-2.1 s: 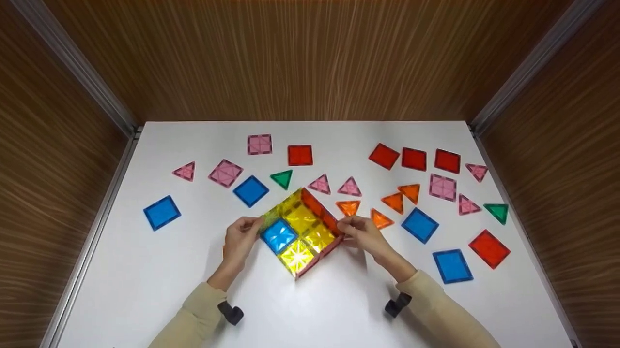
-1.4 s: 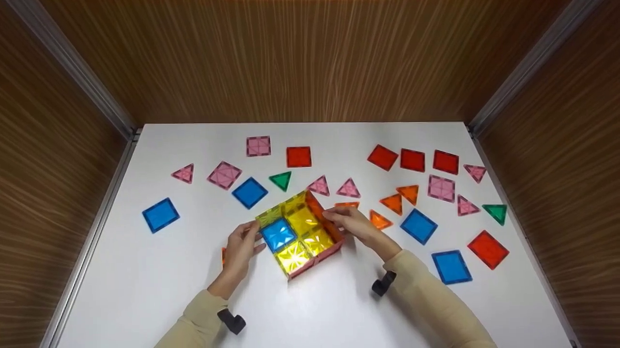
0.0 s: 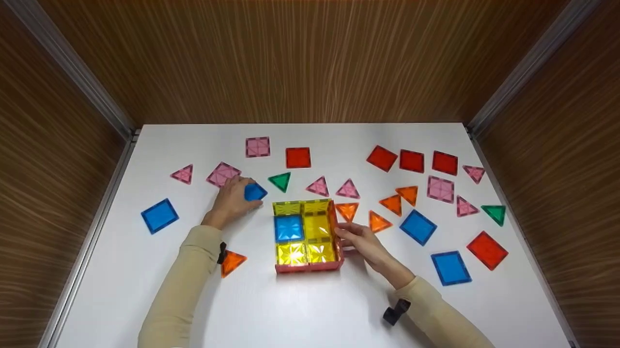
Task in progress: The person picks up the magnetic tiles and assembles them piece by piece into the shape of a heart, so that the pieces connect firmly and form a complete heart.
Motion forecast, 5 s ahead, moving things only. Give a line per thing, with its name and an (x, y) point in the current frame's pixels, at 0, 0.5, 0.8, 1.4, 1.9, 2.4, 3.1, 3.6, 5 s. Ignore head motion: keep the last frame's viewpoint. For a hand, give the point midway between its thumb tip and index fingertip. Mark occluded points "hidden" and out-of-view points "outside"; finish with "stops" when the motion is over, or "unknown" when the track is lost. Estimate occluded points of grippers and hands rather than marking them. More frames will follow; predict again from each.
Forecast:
blue square tile: (253, 191) (252, 191) (254, 211) (273, 221) stops
blue square tile: (160, 216) (160, 216) (160, 216) (160, 216) (160, 216) (160, 216) (163, 213) (162, 211) (260, 247)
left hand: (263, 190) (260, 191) (262, 204) (281, 216) (263, 208) (201, 198) (177, 211) (175, 209) (267, 234)

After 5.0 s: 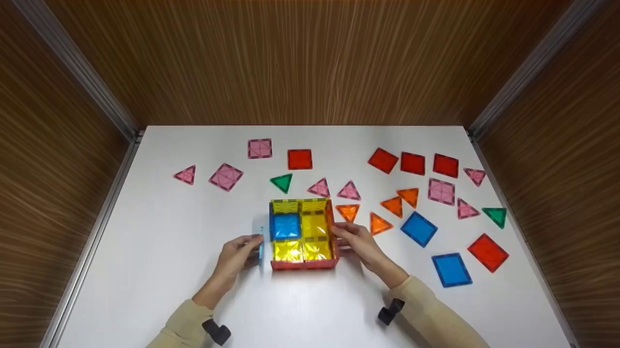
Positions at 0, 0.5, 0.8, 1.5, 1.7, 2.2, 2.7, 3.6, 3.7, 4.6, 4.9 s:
pink square tile: (226, 177) (226, 177) (226, 177) (229, 175) (229, 175) (229, 176) (252, 180) (281, 213) stops
left hand: (268, 235) (273, 238) (272, 229) (243, 179) (237, 175) (234, 177) (260, 179) (290, 213) (289, 213) (248, 204) (259, 175)

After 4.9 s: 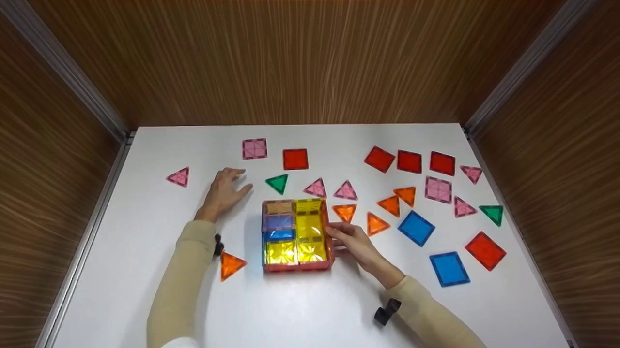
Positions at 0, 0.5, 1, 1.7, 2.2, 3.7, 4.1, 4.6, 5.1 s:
multicolored magnetic tile box: (297, 235) (297, 235) (297, 235) (298, 235) (297, 235) (298, 235) (292, 234) (283, 233) (282, 233)
pink square tile: (255, 149) (255, 148) (252, 157) (253, 158) (250, 169) (279, 245) (276, 245) (265, 243) (266, 243)
left hand: (254, 176) (262, 162) (261, 167) (264, 163) (258, 171) (288, 250) (282, 245) (268, 207) (271, 210)
right hand: (331, 224) (332, 224) (331, 225) (332, 225) (331, 224) (332, 224) (326, 224) (318, 223) (321, 196)

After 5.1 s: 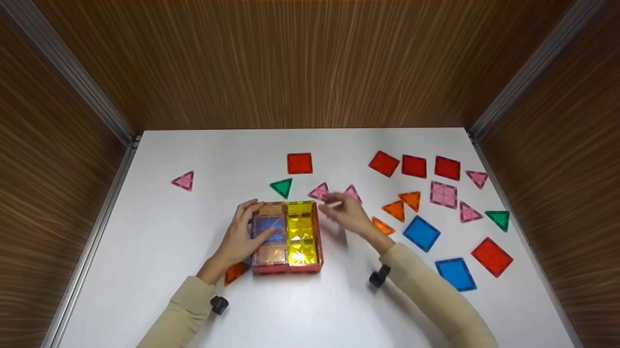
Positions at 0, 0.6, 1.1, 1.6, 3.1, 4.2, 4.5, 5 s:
red square tile: (300, 163) (299, 163) (317, 163) (330, 165) (310, 209) (301, 215) stops
right hand: (326, 200) (311, 175) (324, 171) (336, 167) (319, 213) (365, 210) (410, 218) (426, 235)

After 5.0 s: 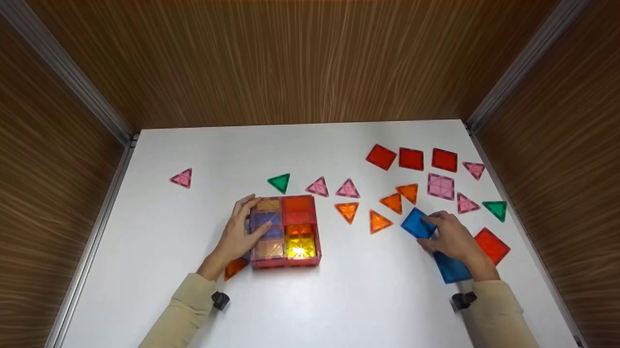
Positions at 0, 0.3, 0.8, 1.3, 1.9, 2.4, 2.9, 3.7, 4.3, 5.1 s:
multicolored magnetic tile box: (285, 231) (285, 231) (285, 231) (285, 231) (285, 232) (285, 231) (279, 229) (258, 219) (236, 209) (236, 209)
pink square tile: (266, 211) (266, 211) (266, 211) (266, 211) (266, 211) (266, 211) (260, 210) (240, 200) (219, 189) (219, 190)
pink square tile: (267, 242) (267, 242) (267, 242) (267, 242) (267, 242) (267, 242) (262, 240) (240, 229) (217, 218) (216, 218)
red square tile: (298, 210) (298, 210) (298, 210) (298, 210) (298, 210) (298, 210) (293, 207) (272, 196) (250, 187) (251, 188)
blue square tile: (418, 224) (412, 220) (334, 227) (306, 240) (302, 240) (302, 241) (296, 238) (274, 225) (249, 216) (251, 216)
orange triangle tile: (234, 268) (234, 268) (234, 268) (234, 268) (234, 268) (234, 268) (234, 268) (227, 280) (252, 278) (294, 267)
left hand: (272, 209) (272, 209) (272, 209) (272, 209) (271, 209) (270, 209) (238, 234) (240, 275) (266, 275) (304, 266)
right hand: (424, 226) (420, 221) (342, 232) (313, 243) (316, 244) (318, 244) (312, 240) (291, 228) (270, 217) (295, 187)

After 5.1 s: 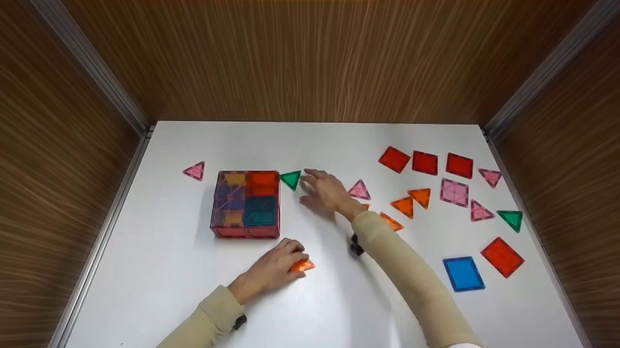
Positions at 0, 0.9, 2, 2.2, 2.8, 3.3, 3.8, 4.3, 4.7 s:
orange triangle tile: (301, 265) (303, 258) (315, 243) stops
green triangle tile: (292, 179) (319, 207) (329, 237) (331, 238) (331, 239) stops
pink triangle tile: (196, 171) (196, 171) (196, 171) (196, 171) (196, 170) (198, 170) (191, 180) (181, 221) (202, 251)
left hand: (312, 265) (312, 258) (320, 240) (293, 214) (205, 166) (208, 171) (201, 180) (192, 220) (214, 249)
right hand: (306, 186) (322, 209) (332, 239) (336, 240) stops

